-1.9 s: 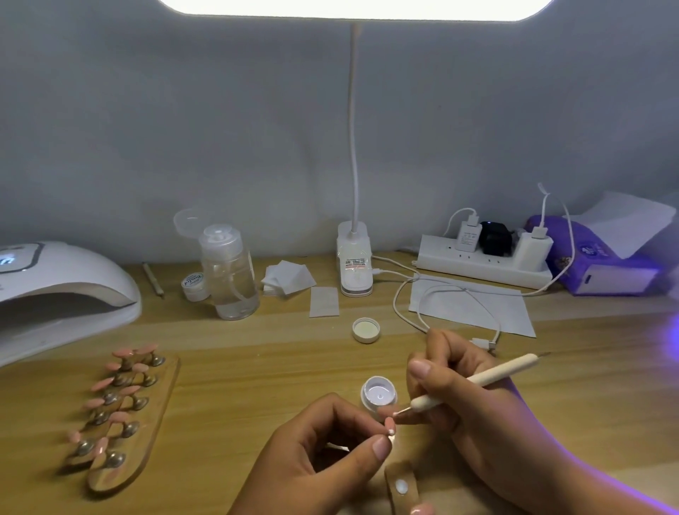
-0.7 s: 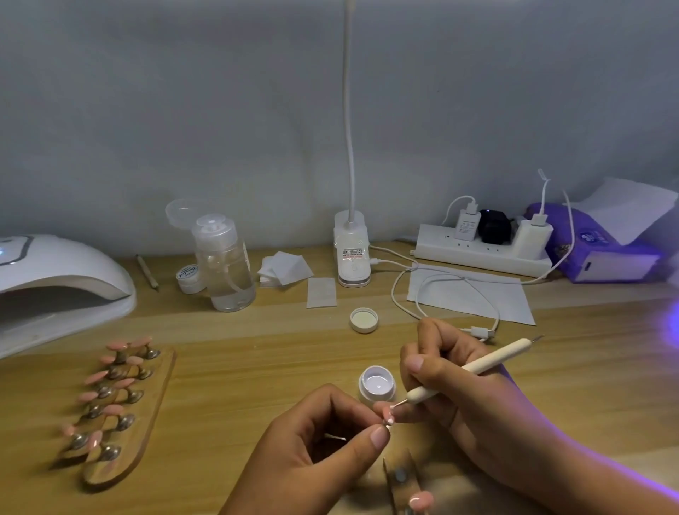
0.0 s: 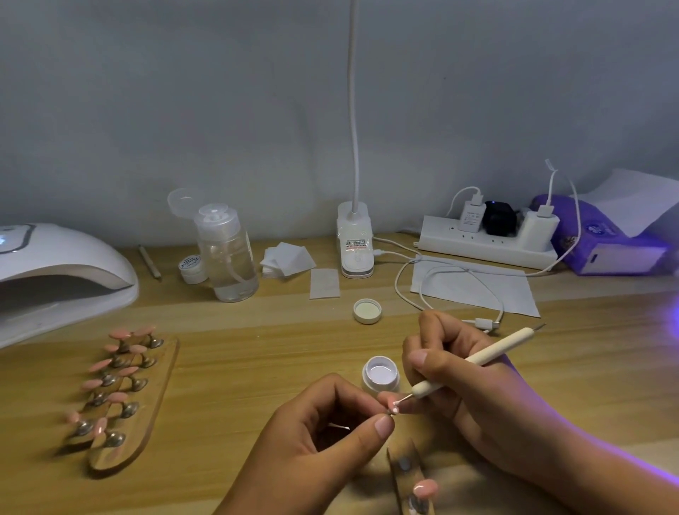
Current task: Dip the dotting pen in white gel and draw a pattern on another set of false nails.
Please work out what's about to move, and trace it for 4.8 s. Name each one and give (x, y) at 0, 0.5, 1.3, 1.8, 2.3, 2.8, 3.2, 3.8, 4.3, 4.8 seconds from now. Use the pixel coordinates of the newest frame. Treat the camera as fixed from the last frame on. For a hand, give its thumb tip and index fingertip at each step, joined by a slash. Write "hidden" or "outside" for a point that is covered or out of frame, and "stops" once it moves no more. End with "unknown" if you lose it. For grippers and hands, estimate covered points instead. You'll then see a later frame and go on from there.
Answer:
cream-handled dotting pen: (472, 362) (471, 362) (471, 362) (474, 358) (450, 320) (423, 329) (432, 323) (484, 359) (475, 361) (474, 363)
left hand: (396, 439)/(396, 428) (395, 437)/(393, 423) (395, 437)/(395, 424) (399, 441)/(393, 423) (405, 440)/(398, 422) (392, 438)/(393, 421) (389, 437)/(395, 422) (401, 449)/(399, 431) stops
right hand: (410, 363)/(439, 372) (409, 362)/(438, 372) (410, 364)/(436, 373) (410, 356)/(439, 365) (399, 338)/(389, 335) (381, 349)/(379, 355) (393, 339)/(383, 347) (411, 352)/(441, 366) (408, 363)/(443, 379) (408, 364)/(440, 379)

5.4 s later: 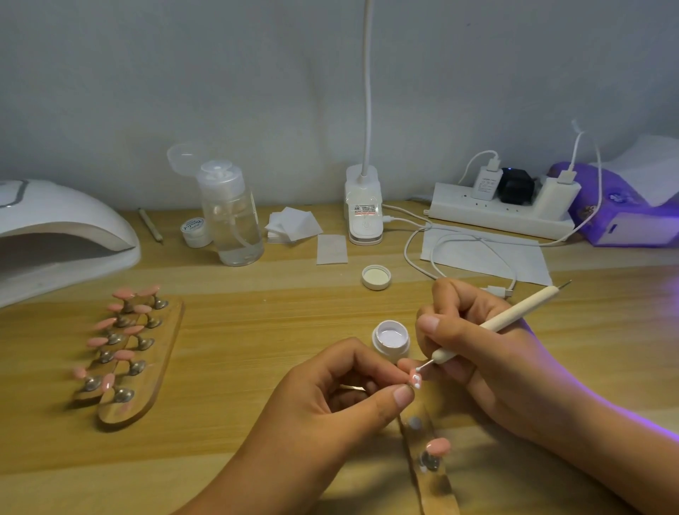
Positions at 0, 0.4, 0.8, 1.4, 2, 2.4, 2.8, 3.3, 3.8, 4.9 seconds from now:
cream-handled dotting pen: (494, 323) (494, 323) (496, 323) (503, 322) (496, 325) (495, 325) (496, 326) (494, 324) (507, 302) (455, 278)
pink false nail on metal stand: (415, 380) (414, 380) (415, 379) (411, 377) (411, 378) (411, 378) (411, 377) (412, 377) (421, 402) (422, 416)
left hand: (420, 409)/(413, 391) (415, 409)/(411, 388) (416, 409)/(414, 389) (414, 398)/(415, 389) (412, 400)/(412, 389) (414, 401)/(414, 389) (413, 400)/(413, 389) (417, 405)/(414, 390) (434, 419)/(426, 409) (452, 483)/(469, 462)
right hand: (426, 328)/(459, 339) (412, 329)/(460, 341) (423, 327)/(457, 341) (426, 320)/(457, 332) (424, 327)/(460, 342) (422, 326)/(458, 341) (423, 327)/(459, 342) (424, 326)/(458, 340) (451, 280)/(447, 293) (420, 292)/(405, 292)

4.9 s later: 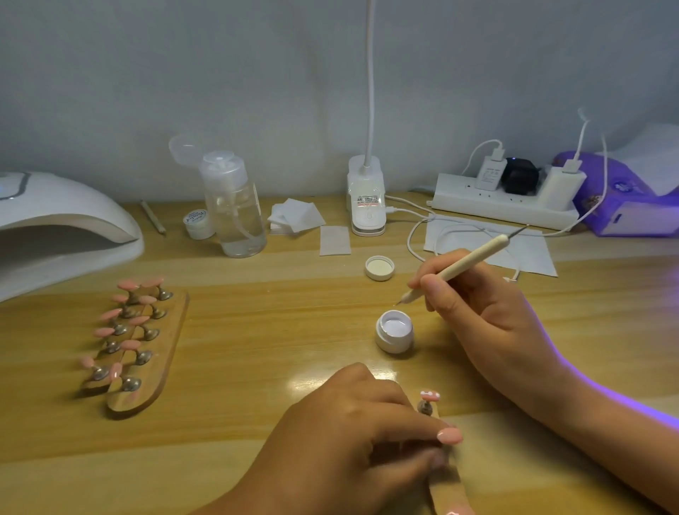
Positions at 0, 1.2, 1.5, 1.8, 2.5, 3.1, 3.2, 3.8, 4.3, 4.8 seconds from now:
cream-handled dotting pen: (459, 267) (462, 269) (525, 300) (509, 309) (503, 312) (501, 313) (501, 314) (473, 265) (440, 281) (477, 262)
pink false nail on metal stand: (447, 442) (390, 340) (399, 348) (407, 354) (411, 358) stops
left hand: (457, 467)/(473, 447) (395, 368)/(392, 351) (400, 368)/(410, 355) (412, 369)/(425, 361) (404, 372)/(420, 369) (405, 372)/(421, 369) (405, 372)/(424, 369) (422, 381)/(416, 375) (406, 375)/(420, 366) (407, 377)/(422, 372)
right hand: (425, 281)/(410, 281) (422, 286)/(412, 288) (441, 287)/(471, 283) (439, 297)/(474, 316) (431, 308)/(462, 320) (423, 321)/(464, 322) (430, 312)/(464, 322) (423, 282)/(407, 283) (401, 306)/(393, 314) (425, 279)/(416, 283)

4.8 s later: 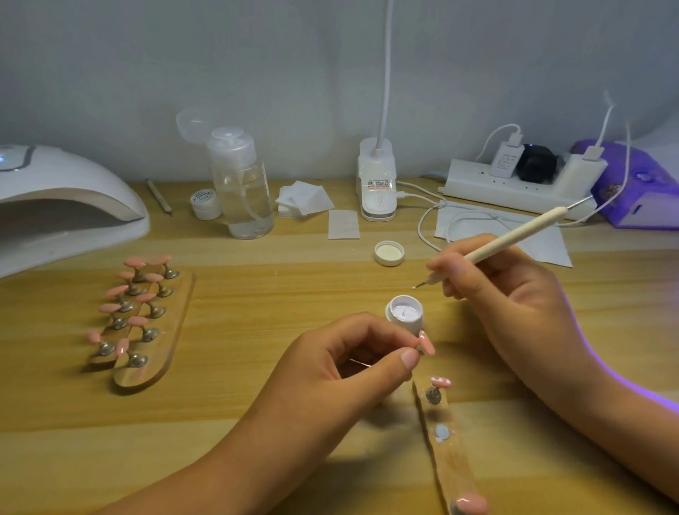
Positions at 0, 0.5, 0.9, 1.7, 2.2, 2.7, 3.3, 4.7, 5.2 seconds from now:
cream-handled dotting pen: (496, 245) (521, 293) (514, 297) (511, 299) (511, 298) (500, 262) (448, 255) (527, 292) (519, 298)
right hand: (441, 263)/(431, 267) (445, 288)/(481, 296) (435, 294)/(477, 307) (434, 295)/(477, 308) (434, 295)/(474, 308) (443, 255)/(434, 254) (416, 285)/(404, 287) (455, 288)/(488, 302) (446, 294)/(483, 313)

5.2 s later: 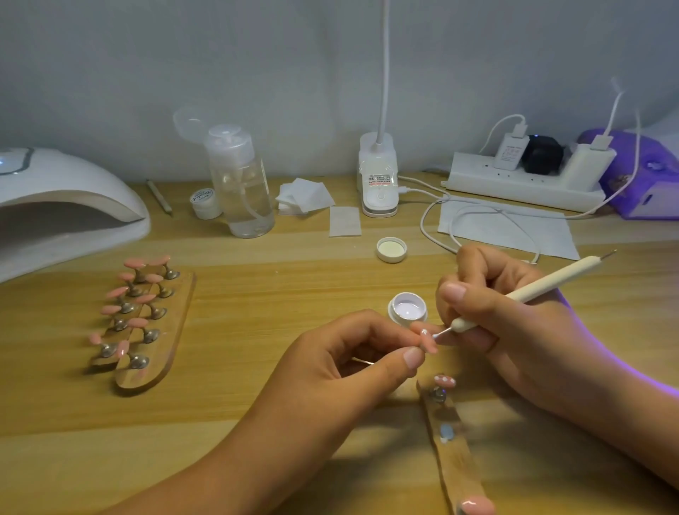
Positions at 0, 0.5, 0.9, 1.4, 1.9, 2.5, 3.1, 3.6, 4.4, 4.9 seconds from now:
cream-handled dotting pen: (525, 294) (522, 297) (523, 297) (523, 297) (523, 297) (493, 247) (457, 269) (517, 256) (526, 293) (522, 298)
left hand: (425, 361)/(441, 360) (426, 359)/(439, 359) (425, 361)/(439, 358) (426, 361)/(435, 357) (423, 360)/(437, 358) (427, 363)/(437, 357) (425, 361)/(434, 358) (419, 352)/(431, 348) (419, 354)/(429, 352) (418, 354)/(425, 352)
right hand: (448, 292)/(488, 310) (445, 297)/(481, 310) (444, 296)/(482, 309) (443, 297)/(481, 310) (446, 297)/(482, 309) (439, 266)/(425, 266) (416, 289)/(406, 297) (456, 262)/(450, 256) (452, 285)/(490, 306) (449, 294)/(488, 307)

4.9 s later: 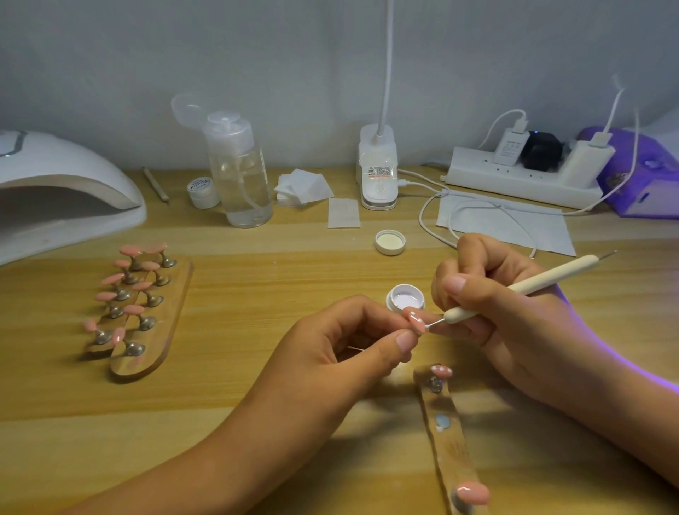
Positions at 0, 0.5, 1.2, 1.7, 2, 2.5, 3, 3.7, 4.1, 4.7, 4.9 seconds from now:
cream-handled dotting pen: (521, 289) (523, 287) (519, 289) (519, 288) (518, 289) (518, 286) (512, 284) (510, 285) (515, 282) (468, 239) (454, 247)
right hand: (449, 284)/(487, 298) (451, 284)/(488, 295) (449, 284)/(483, 298) (446, 285)/(483, 296) (446, 285)/(483, 296) (453, 281)/(491, 296) (437, 276)/(480, 296) (436, 278)/(479, 298) (434, 263)/(479, 288) (419, 277)/(410, 268) (413, 284)/(405, 280)

